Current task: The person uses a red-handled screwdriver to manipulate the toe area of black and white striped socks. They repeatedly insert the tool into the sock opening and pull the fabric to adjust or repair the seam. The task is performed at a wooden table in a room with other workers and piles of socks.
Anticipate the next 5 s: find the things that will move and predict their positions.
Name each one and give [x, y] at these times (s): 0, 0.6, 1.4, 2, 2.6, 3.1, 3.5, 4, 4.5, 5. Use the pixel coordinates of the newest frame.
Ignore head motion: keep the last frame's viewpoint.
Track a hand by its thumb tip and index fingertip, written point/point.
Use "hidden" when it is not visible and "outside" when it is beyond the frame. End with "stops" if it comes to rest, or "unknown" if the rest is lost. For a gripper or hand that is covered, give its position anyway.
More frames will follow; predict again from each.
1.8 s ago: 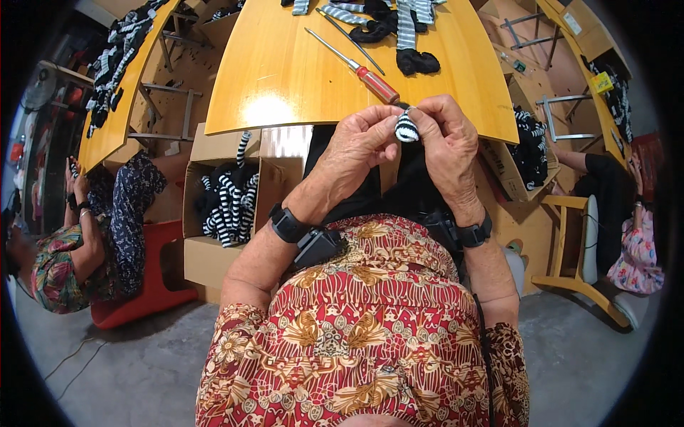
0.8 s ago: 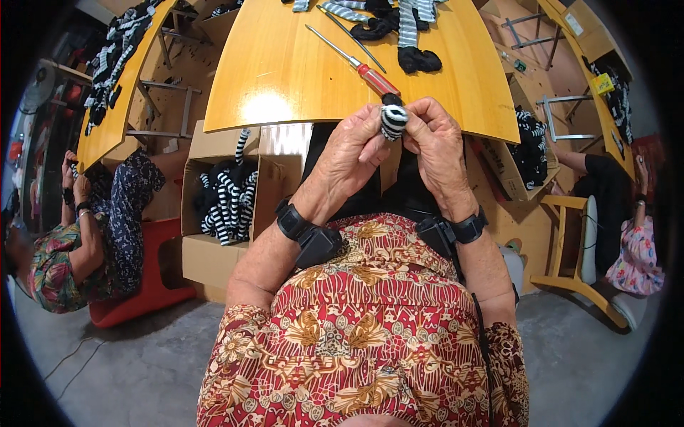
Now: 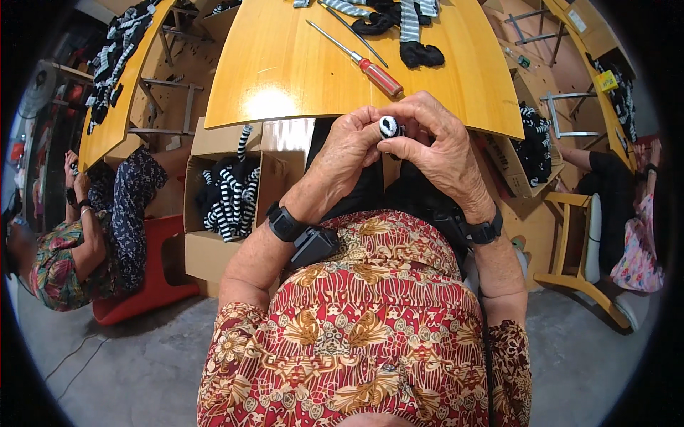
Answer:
black and white striped sock: [390, 127] [391, 123] [388, 120] [393, 117] [427, 127] [444, 124] [463, 137] [432, 128] [428, 134] [413, 136]
left hand: [388, 124]/[396, 120] [379, 120]/[379, 105] [382, 113]/[379, 94] [392, 107]/[389, 90] [423, 113]/[424, 109] [444, 110]/[441, 106] [451, 122]/[449, 119] [427, 111]/[424, 109] [412, 123]/[413, 121] [413, 123]/[406, 118]
right hand: [388, 147]/[390, 121] [412, 120]/[414, 92] [404, 126]/[403, 117] [400, 126]/[405, 123] [441, 131]/[440, 125] [453, 126]/[456, 123] [473, 139]/[477, 134] [453, 133]/[452, 131] [433, 119]/[434, 115] [429, 132]/[425, 131]

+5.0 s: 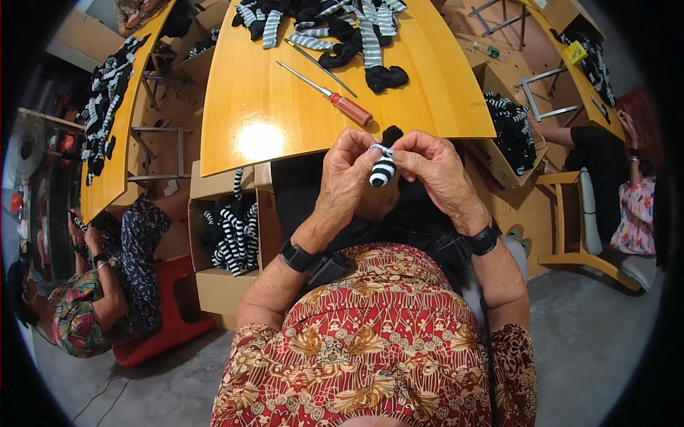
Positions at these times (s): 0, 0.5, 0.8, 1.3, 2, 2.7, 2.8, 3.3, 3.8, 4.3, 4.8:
black and white striped sock: [384, 161] [373, 152] [379, 156] [402, 165] [398, 149] [369, 154] [372, 156] [382, 148] [387, 163] [373, 151] [378, 146]
left hand: [381, 150]/[375, 145] [372, 136]/[368, 133] [373, 137]/[367, 134] [387, 155]/[389, 136] [386, 143]/[389, 127] [359, 120]/[369, 127] [363, 120]/[371, 126] [383, 156]/[374, 131] [374, 167]/[372, 155] [368, 160]/[359, 150] [377, 160]/[371, 152]
right hand: [397, 155]/[394, 154] [391, 147]/[394, 149] [392, 146]/[395, 153] [412, 151]/[398, 147] [398, 143]/[391, 139] [392, 164]/[391, 140] [391, 162]/[393, 142] [398, 148]/[401, 147] [397, 177]/[404, 175] [386, 168]/[392, 158] [393, 158]/[395, 149]

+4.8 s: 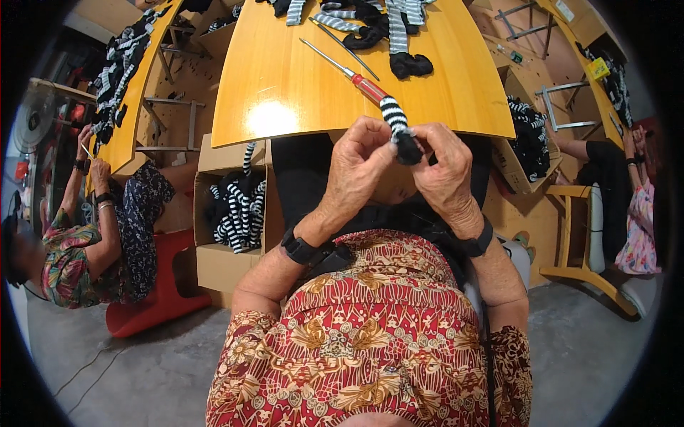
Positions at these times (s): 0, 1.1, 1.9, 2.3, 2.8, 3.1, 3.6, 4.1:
black and white striped sock: [399, 128] [344, 141] [291, 105] [295, 108] [296, 108] [301, 111] [301, 109] [295, 97]
red-handled screwdriver: [351, 75] [351, 75] [379, 153] [380, 170] [387, 172] [387, 175] [383, 173] [370, 171]
left hand: [397, 142]/[391, 134] [333, 115]/[346, 107] [273, 96]/[287, 90] [276, 95]/[288, 94] [266, 93]/[279, 93] [274, 94]/[288, 93] [284, 92]/[296, 92] [286, 86]/[305, 87]
right hand: [413, 143]/[417, 133] [384, 138]/[382, 123] [416, 182]/[396, 145] [415, 195]/[392, 164] [421, 200]/[402, 167] [419, 202]/[402, 170] [412, 200]/[396, 167] [395, 200]/[382, 165]

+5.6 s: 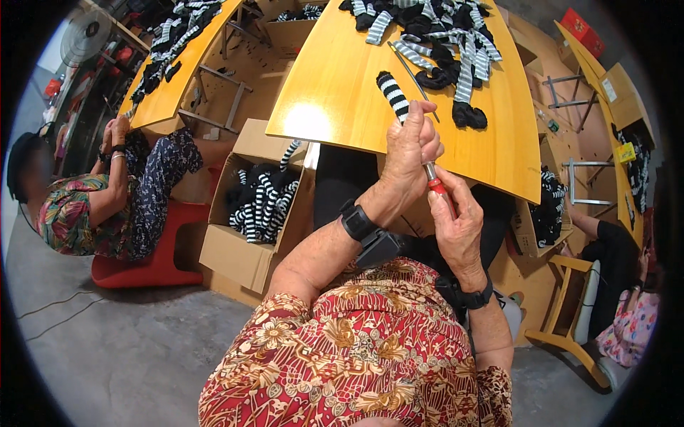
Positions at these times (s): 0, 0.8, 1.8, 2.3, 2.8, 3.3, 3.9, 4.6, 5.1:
black and white striped sock: [399, 105] [394, 125] [375, 117] [380, 115] [367, 107] [384, 123] [376, 110] [395, 133] [387, 140]
red-handled screwdriver: [430, 171] [428, 179] [427, 190] [431, 189] [420, 178] [425, 180] [423, 179] [437, 186] [433, 189]
left hand: [413, 100]/[431, 106] [374, 69]/[388, 65] [334, 61]/[376, 54] [324, 63]/[399, 45] [332, 68]/[368, 64] [355, 81]/[395, 76] [359, 81]/[369, 74] [384, 104]/[396, 102] [359, 88]/[378, 91]
right hand: [436, 193]/[439, 168] [439, 208]/[440, 182] [441, 221]/[443, 193] [438, 210]/[443, 185] [432, 207]/[435, 177] [433, 198]/[434, 171] [435, 208]/[438, 180] [448, 206]/[445, 182] [444, 206]/[437, 182]

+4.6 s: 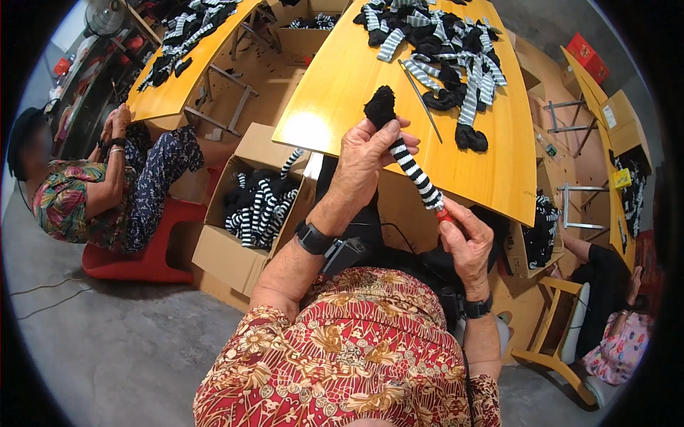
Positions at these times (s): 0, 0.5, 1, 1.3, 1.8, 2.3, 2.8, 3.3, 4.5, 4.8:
black and white striped sock: [401, 152] [393, 158] [388, 155] [389, 147] [332, 115] [318, 126] [281, 85] [249, 16] [424, 169] [414, 178]
red-handled screwdriver: [436, 205] [432, 208] [434, 206] [426, 200] [415, 191] [429, 156] [432, 126] [436, 134] [443, 130] [443, 130]
left hand: [392, 122]/[404, 122] [371, 105]/[388, 109] [373, 107]/[374, 99] [374, 112]/[381, 103] [322, 79]/[322, 73] [319, 90]/[316, 84] [277, 50]/[272, 51] outside [421, 147]/[422, 138] [428, 175]/[430, 171]
right hand: [445, 225]/[444, 201] [442, 225]/[436, 201] [445, 228]/[443, 199] [435, 218]/[431, 196] [432, 217]/[427, 195] [436, 176]/[439, 157] [435, 157]/[441, 133] [441, 169]/[444, 144] [448, 149]/[447, 149] [448, 143]/[445, 147]

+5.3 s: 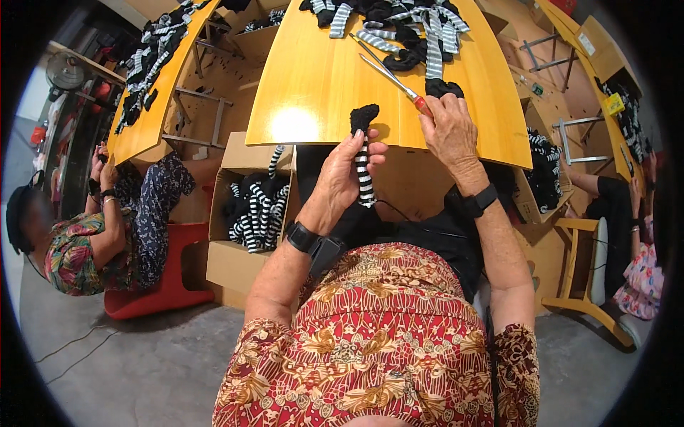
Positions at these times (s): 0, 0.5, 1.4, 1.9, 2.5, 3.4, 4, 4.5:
black and white striped sock: [362, 156] [328, 122] [327, 105] [328, 100] [370, 113] [373, 132] [377, 134] [379, 137]
red-handled screwdriver: [413, 96] [439, 151] [405, 185] [403, 172] [402, 158] [419, 184] stops
left hand: [355, 131]/[373, 134] [304, 104]/[322, 101] [315, 87]/[333, 84] [335, 83]/[348, 77] [399, 117]/[414, 114] [333, 96]/[337, 95] [328, 106]/[327, 99] [341, 112]/[341, 108]
right hand: [425, 115]/[430, 105] [462, 176]/[458, 155] [425, 211]/[419, 182] [422, 197]/[414, 168] [419, 176]/[412, 150] [432, 199]/[426, 166] [434, 209]/[426, 179] [436, 206]/[427, 175]

